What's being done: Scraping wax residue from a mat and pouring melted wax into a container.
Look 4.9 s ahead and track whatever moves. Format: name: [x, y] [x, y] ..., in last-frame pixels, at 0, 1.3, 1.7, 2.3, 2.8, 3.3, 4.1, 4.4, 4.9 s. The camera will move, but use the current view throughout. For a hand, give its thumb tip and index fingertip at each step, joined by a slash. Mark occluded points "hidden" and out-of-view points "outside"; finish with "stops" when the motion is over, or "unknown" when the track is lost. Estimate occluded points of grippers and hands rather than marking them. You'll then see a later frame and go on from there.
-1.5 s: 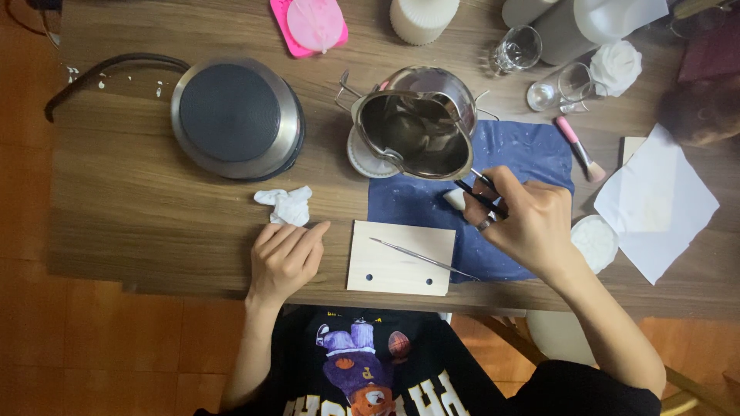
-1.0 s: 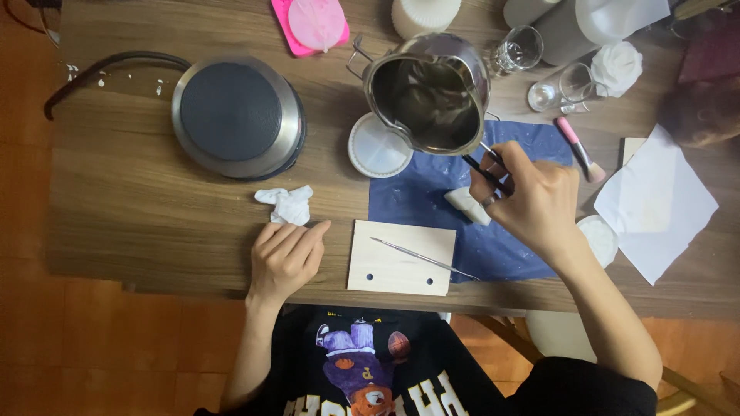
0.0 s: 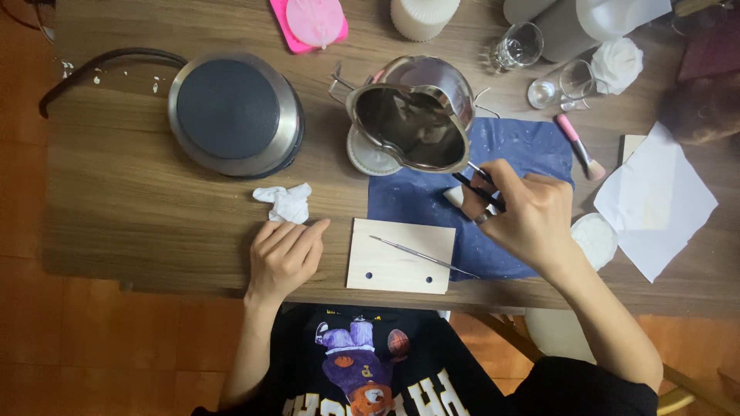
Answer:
stainless steel melting pot with black handle: [413, 116] [406, 114] [431, 97] [501, 88] [517, 97] [502, 91] [484, 87] [493, 89] [477, 94]
left hand: [313, 227]/[327, 225] [312, 227]/[327, 225] [312, 227]/[327, 225] [318, 228]/[335, 225] [394, 192]/[363, 123] [406, 175]/[348, 97] [404, 176]/[348, 96] [410, 178]/[359, 96] [411, 181]/[360, 98]
right hand: [471, 187]/[484, 187] [470, 186]/[477, 186] [480, 178]/[495, 172] [509, 176]/[523, 163] [522, 180]/[538, 177] [509, 178]/[524, 172] [495, 174]/[511, 169] [502, 173]/[519, 169] [491, 177]/[507, 170]

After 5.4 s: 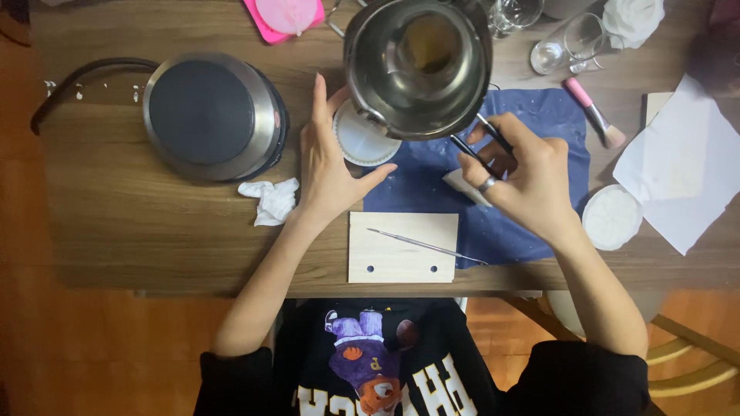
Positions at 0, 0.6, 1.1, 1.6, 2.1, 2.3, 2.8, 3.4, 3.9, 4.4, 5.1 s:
stainless steel melting pot with black handle: [417, 69] [402, 69] [401, 66] [403, 64] [402, 64] [402, 64] [400, 66] [399, 67] [399, 68] [404, 73] [387, 65]
right hand: [463, 156]/[477, 146] [456, 152]/[470, 137] [459, 144]/[474, 133] [464, 142]/[478, 134] [467, 144]/[481, 138] [466, 144]/[481, 138] [470, 146]/[482, 143] [469, 145]/[481, 145] [475, 146]/[481, 149] [477, 149]/[487, 156] [465, 140]/[475, 145]

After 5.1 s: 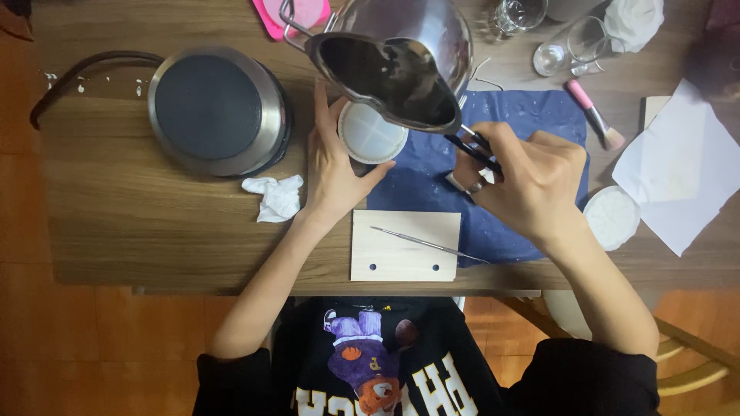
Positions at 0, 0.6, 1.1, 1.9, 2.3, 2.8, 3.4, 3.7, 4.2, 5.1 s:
stainless steel melting pot with black handle: [394, 64] [407, 64] [407, 67] [404, 67] [403, 67] [402, 70] [403, 70] [402, 71] [402, 73] [396, 95]
left hand: [393, 162]/[319, 90] [393, 161]/[323, 89] [394, 161]/[324, 89] [394, 163]/[326, 92] [394, 163]/[334, 96] [393, 163]/[321, 91] [393, 162]/[322, 91] [393, 164]/[322, 91] [399, 167]/[325, 93] [373, 181]/[305, 94]
right hand: [471, 139]/[480, 144] [486, 136]/[490, 141] [483, 140]/[490, 147] [486, 144]/[491, 151] [478, 150]/[491, 153] [479, 151]/[491, 156] [479, 149]/[492, 156] [479, 151]/[491, 158] [479, 152]/[492, 159] [467, 159]/[483, 163]

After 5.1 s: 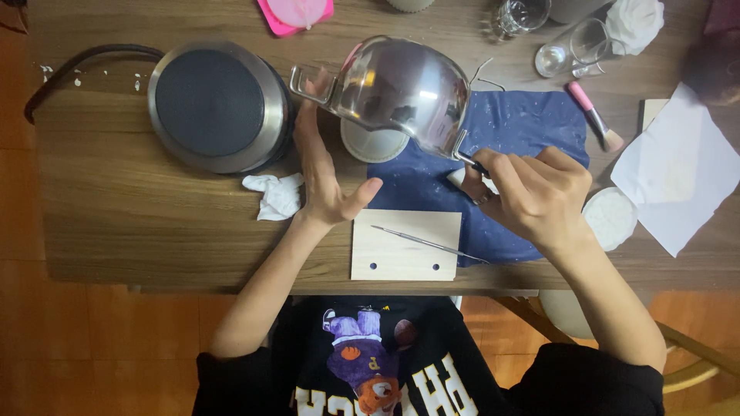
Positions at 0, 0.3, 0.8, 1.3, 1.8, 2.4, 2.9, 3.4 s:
left hand: [377, 182]/[310, 92] [372, 187]/[308, 95] [369, 192]/[310, 95] stops

